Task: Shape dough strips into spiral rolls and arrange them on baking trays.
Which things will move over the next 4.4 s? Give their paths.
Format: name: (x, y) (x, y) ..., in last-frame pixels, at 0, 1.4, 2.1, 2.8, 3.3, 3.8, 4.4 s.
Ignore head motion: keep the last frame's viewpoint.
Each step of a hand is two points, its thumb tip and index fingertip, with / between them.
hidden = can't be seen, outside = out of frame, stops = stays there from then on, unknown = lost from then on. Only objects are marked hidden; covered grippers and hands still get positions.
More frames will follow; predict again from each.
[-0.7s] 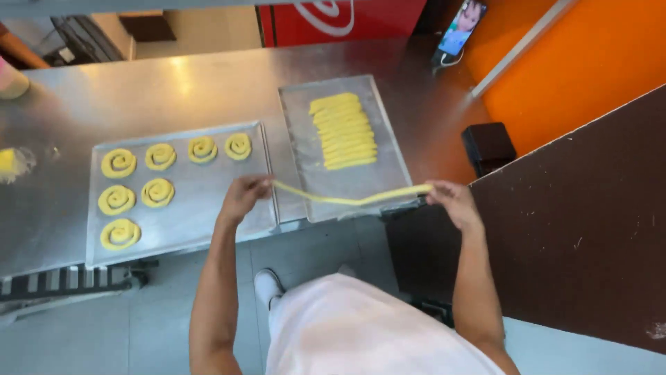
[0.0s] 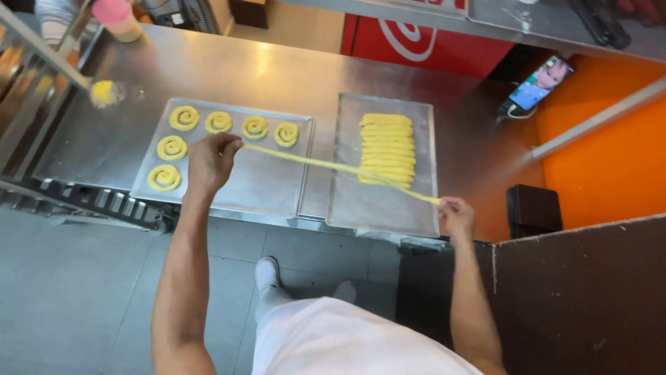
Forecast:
yellow dough piece: (341, 168) (181, 179) (204, 189) (186, 182) (188, 181) (193, 182) (186, 184)
left hand: (243, 142)/(241, 141) (164, 158)/(185, 174) (205, 182)/(209, 174) (170, 181)/(178, 176) (180, 178)/(188, 173) (193, 175)/(196, 175) (170, 181)/(183, 169)
right hand: (442, 202)/(443, 199) (173, 183)/(180, 177) (186, 199)/(203, 187) (187, 190)/(203, 173) (197, 187)/(210, 171) (196, 192)/(203, 179) (186, 207)/(189, 186)

